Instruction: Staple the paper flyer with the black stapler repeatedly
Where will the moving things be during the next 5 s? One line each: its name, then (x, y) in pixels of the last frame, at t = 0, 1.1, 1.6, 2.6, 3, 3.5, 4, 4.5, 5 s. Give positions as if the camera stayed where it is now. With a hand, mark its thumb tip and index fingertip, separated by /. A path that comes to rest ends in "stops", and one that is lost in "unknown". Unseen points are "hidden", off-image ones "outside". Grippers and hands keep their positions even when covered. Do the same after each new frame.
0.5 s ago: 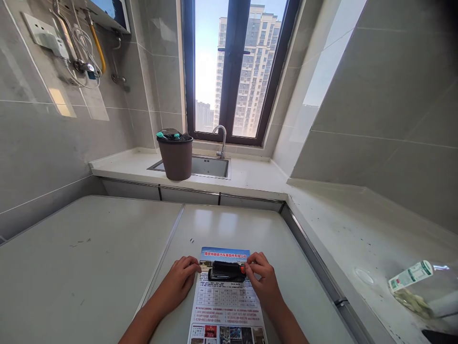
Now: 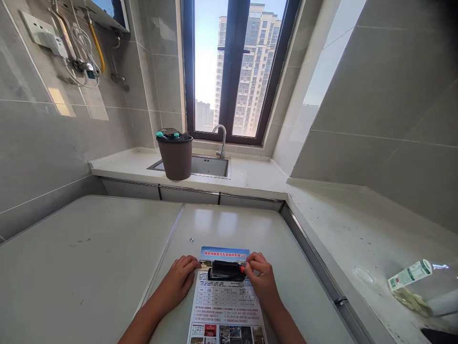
black stapler: (226, 271) (225, 271) (215, 281) (234, 262) (228, 267) (225, 267) (229, 269) stops
left hand: (194, 272)/(203, 271) (194, 271)/(202, 269) (200, 274)/(206, 261) (196, 261)/(203, 259) (196, 260)/(203, 256) (208, 277)/(215, 279) (212, 296)/(215, 297) (205, 273)/(209, 280) (204, 275)/(208, 282)
right hand: (246, 261)/(249, 278) (236, 274)/(229, 268) (225, 290)/(217, 288) (240, 268)/(238, 258) (235, 275)/(232, 264) (227, 283)/(224, 273) (217, 295)/(209, 298) (240, 269)/(233, 268) (266, 237)/(265, 239)

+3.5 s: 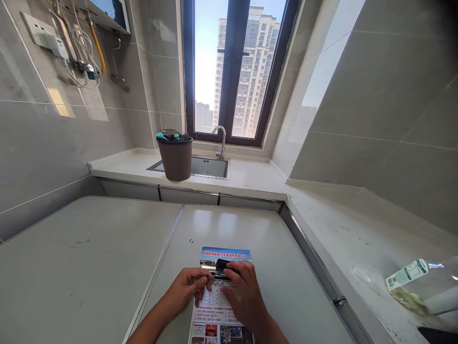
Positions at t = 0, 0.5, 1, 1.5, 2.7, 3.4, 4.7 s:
left hand: (208, 277)/(215, 279) (212, 296)/(215, 297) (205, 274)/(210, 280) (204, 275)/(208, 283) (191, 260)/(194, 268) (191, 254)/(192, 244) (192, 248)/(195, 250)
right hand: (228, 284)/(224, 273) (218, 295)/(209, 298) (240, 269)/(233, 268) (266, 238)/(264, 239) (243, 251)/(248, 256) (228, 274)/(227, 262) (228, 274)/(227, 263)

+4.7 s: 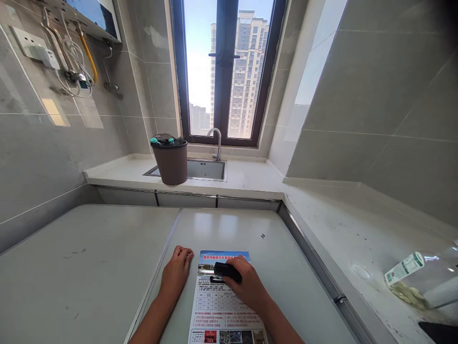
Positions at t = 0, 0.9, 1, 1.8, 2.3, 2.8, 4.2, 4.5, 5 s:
black stapler: (225, 272) (226, 272) (225, 272) (225, 273) (225, 272) (225, 272) (255, 248) (257, 251) (248, 267)
printed paper flyer: (224, 304) (224, 304) (224, 304) (224, 304) (224, 304) (224, 304) (224, 304) (224, 311) (208, 306)
small strip of staples: (190, 251) (198, 254) (199, 255) (205, 270) hidden hidden hidden hidden hidden
left hand: (190, 253)/(194, 255) (200, 257)/(203, 258) (201, 258)/(204, 258) (205, 271)/(207, 270) (206, 272)/(212, 269) (207, 275)/(208, 274) (213, 271)/(216, 256) (199, 262)/(211, 259) (187, 253)/(196, 250)
right hand: (227, 278)/(225, 267) (226, 278)/(225, 266) (226, 278)/(225, 266) (227, 279)/(225, 266) (226, 278)/(225, 266) (227, 278)/(225, 266) (259, 251)/(255, 242) (264, 254)/(257, 241) (254, 269)/(244, 262)

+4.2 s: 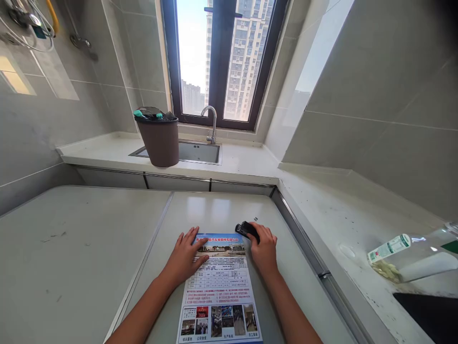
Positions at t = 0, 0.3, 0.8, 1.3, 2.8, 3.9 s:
black stapler: (248, 230) (249, 233) (242, 248) (231, 256) (231, 257) (246, 249)
printed paper flyer: (220, 287) (215, 290) (198, 286) (197, 280) (199, 280) (204, 287)
left hand: (204, 252)/(208, 238) (190, 244)/(203, 241) (178, 236)/(187, 233) (179, 237)/(189, 233) stops
right hand: (251, 233)/(248, 224) (256, 236)/(249, 224) (246, 250)/(236, 244) (234, 257)/(221, 250) (233, 258)/(222, 254) (256, 251)/(244, 239)

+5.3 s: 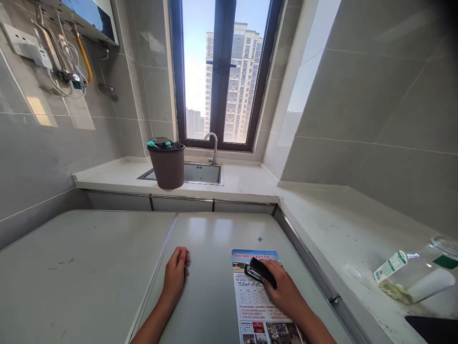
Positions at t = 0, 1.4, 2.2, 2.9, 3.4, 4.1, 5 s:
black stapler: (260, 272) (198, 282) (198, 282) (198, 282) (202, 278) (204, 276) (206, 272)
printed paper flyer: (260, 302) (189, 313) stops
left hand: (187, 249)/(190, 256) (187, 250)/(180, 266) (178, 246)/(172, 262) (179, 248)/(177, 264) (183, 249)/(188, 258) (177, 247)/(188, 252) (173, 247)/(185, 248)
right hand: (264, 278)/(257, 262) (263, 252)/(258, 241) (202, 261)/(194, 246) (204, 251)/(200, 249) (211, 285)/(206, 272) (213, 278)/(213, 270) (220, 277)/(209, 271)

